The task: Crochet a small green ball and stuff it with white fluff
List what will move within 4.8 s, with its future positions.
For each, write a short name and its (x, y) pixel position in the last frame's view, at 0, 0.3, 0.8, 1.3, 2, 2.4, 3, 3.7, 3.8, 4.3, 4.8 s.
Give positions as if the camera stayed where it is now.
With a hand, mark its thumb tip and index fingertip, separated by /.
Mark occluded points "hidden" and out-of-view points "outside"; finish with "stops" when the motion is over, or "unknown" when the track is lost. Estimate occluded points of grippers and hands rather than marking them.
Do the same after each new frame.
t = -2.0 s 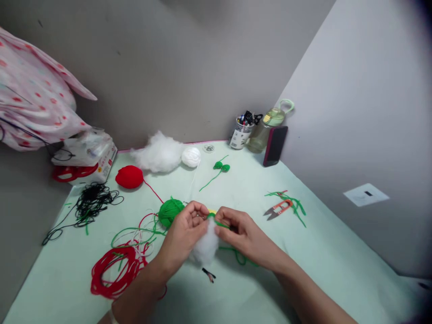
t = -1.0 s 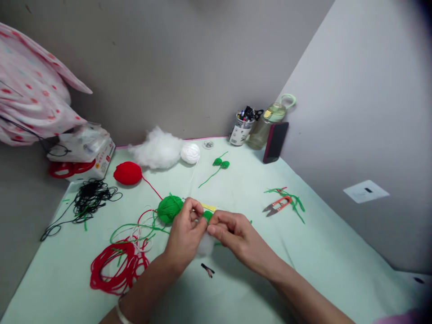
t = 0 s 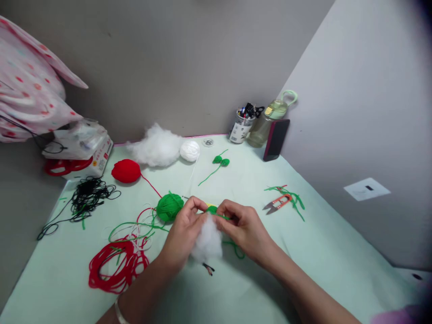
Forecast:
small green crocheted ball: (212, 211) (216, 209) (208, 214) (220, 217) (207, 213) (213, 212) (213, 219) (219, 210) (218, 211) (210, 213) (216, 212)
small tuft of white fluff: (207, 239) (210, 241) (208, 246) (220, 237) (204, 231) (207, 229) (212, 238) (216, 227) (216, 227) (206, 225) (215, 234)
left hand: (212, 210)/(204, 211) (218, 215)/(210, 212) (211, 217)/(201, 212) (216, 212)/(211, 213) (213, 215)/(206, 210) (212, 208)/(207, 213) (220, 228)/(207, 220) (217, 214)/(210, 218) (218, 216)/(208, 218) (213, 219)/(201, 217) (216, 216)/(208, 218)
right hand: (215, 218)/(223, 225) (219, 216)/(227, 224) (211, 226)/(220, 236) (215, 218)/(227, 225) (214, 224)/(216, 230) (216, 220)/(224, 227) (213, 225)/(224, 239) (221, 219)/(231, 228) (220, 219)/(229, 229) (209, 222)/(221, 236) (217, 221)/(229, 232)

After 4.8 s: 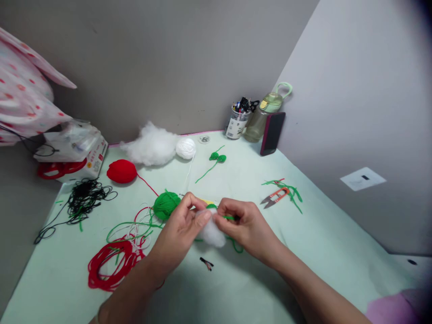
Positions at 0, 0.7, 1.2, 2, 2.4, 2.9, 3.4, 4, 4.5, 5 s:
small tuft of white fluff: (211, 229) (207, 227) (210, 229) (212, 234) (209, 230) (209, 224) (211, 228) (209, 224) (209, 224) (203, 225)
left hand: (212, 211)/(204, 215) (208, 212)/(200, 210) (213, 210)/(208, 203) (210, 215)/(200, 209) (211, 210)/(204, 208) (212, 208)/(204, 209) (214, 213)/(205, 210) (210, 207)/(205, 210) (213, 215)/(209, 210) (208, 212)/(204, 210)
right hand: (213, 217)/(225, 227) (212, 217)/(221, 226) (212, 212)/(222, 225) (206, 217)/(216, 233) (222, 211)/(232, 220) (213, 215)/(217, 224) (215, 215)/(222, 229) (217, 218)/(221, 227) (213, 218)/(222, 236) (221, 215)/(231, 228)

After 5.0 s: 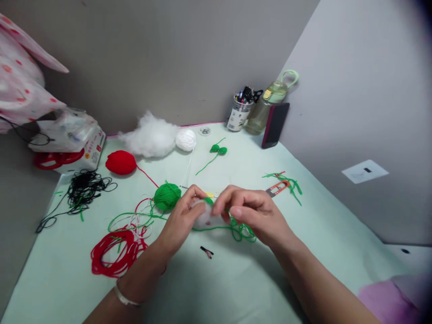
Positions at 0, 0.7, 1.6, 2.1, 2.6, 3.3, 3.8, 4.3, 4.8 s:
small tuft of white fluff: (204, 215) (209, 213) (202, 213) (210, 209) (200, 209) (207, 212) (201, 212) (206, 210) (202, 210)
left hand: (208, 203)/(204, 201) (213, 200)/(213, 200) (207, 203)/(204, 201) (215, 203)/(222, 198) (210, 203)/(205, 197) (212, 201)/(208, 203) (214, 209)/(205, 205) stops
right hand: (222, 204)/(232, 217) (217, 203)/(225, 214) (213, 211)/(214, 216) (217, 203)/(225, 218) (210, 210)/(216, 222) (214, 204)/(223, 214) (211, 213)/(221, 228) (215, 206)/(227, 217) (213, 209)/(218, 228)

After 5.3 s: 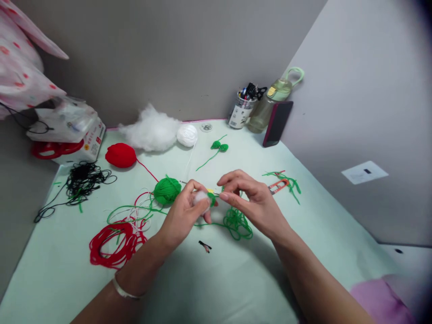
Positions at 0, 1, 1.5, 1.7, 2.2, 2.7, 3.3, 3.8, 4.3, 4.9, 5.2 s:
small green crocheted ball: (211, 197) (209, 192) (208, 196) (206, 194) (207, 193) (204, 192) (208, 193) (206, 196) (212, 195) (205, 196) (208, 196)
small tuft of white fluff: (200, 200) (209, 204) (200, 202) (198, 199) (201, 199) (199, 198) (204, 201) (197, 198) (203, 199) (197, 197) (198, 195)
left hand: (212, 198)/(206, 195) (210, 196)/(207, 191) (206, 199)/(210, 192) (204, 197)/(209, 193) (210, 196)/(216, 192) (204, 195)/(208, 190) (210, 194)/(217, 191) (211, 199)/(214, 194) (210, 194)/(203, 196) (210, 198)/(205, 192) (209, 193)/(198, 192)
right hand: (220, 196)/(226, 206) (216, 202)/(219, 210) (210, 203)/(217, 218) (209, 204)/(217, 215) (212, 203)/(215, 214) (213, 202)/(221, 212) (210, 200)/(216, 212) (207, 205)/(212, 219) (210, 201)/(226, 213) (203, 205)/(211, 220) (212, 197)/(220, 209)

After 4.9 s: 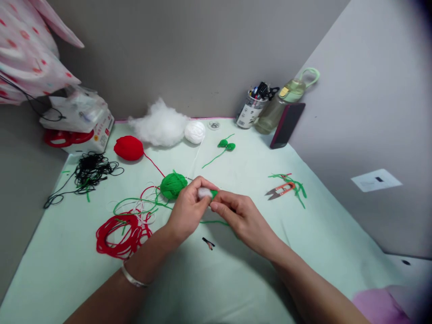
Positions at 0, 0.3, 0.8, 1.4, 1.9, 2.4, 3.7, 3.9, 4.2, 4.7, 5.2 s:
small green crocheted ball: (213, 193) (216, 193) (216, 184) (209, 192) (215, 190) (210, 192) (211, 191) (207, 193) (212, 190) (207, 194) (210, 194)
small tuft of white fluff: (205, 193) (206, 192) (216, 192) (204, 197) (216, 199) (206, 197) (214, 202) (202, 198) (209, 201) (202, 198) (206, 201)
right hand: (211, 202)/(218, 217) (222, 195)/(229, 207) (220, 190)/(223, 203) (216, 201)/(217, 213) (221, 193)/(229, 207) (213, 202)/(212, 213) (217, 194)/(218, 208) (211, 201)/(210, 214) (217, 197)/(218, 208) (213, 201)/(211, 213) (220, 200)/(224, 201)

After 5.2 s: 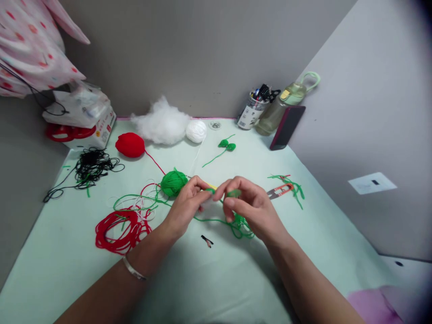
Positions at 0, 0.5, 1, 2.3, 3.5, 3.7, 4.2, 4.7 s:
small tuft of white fluff: (207, 199) (216, 197) (204, 195) (206, 195) (213, 200) (213, 195) (208, 199) (209, 198)
left hand: (214, 190)/(208, 191) (221, 189)/(213, 190) (211, 194)/(206, 189) (209, 189)/(212, 187) (220, 189)/(221, 189) (221, 189)/(222, 189) (212, 191)/(215, 188) (213, 189)/(215, 185)
right hand: (222, 197)/(225, 199) (219, 192)/(225, 201) (212, 196)/(216, 208) (211, 195)/(211, 211) (216, 196)/(222, 210) (219, 194)/(220, 207) (215, 198)/(218, 207) (214, 195)/(216, 202)

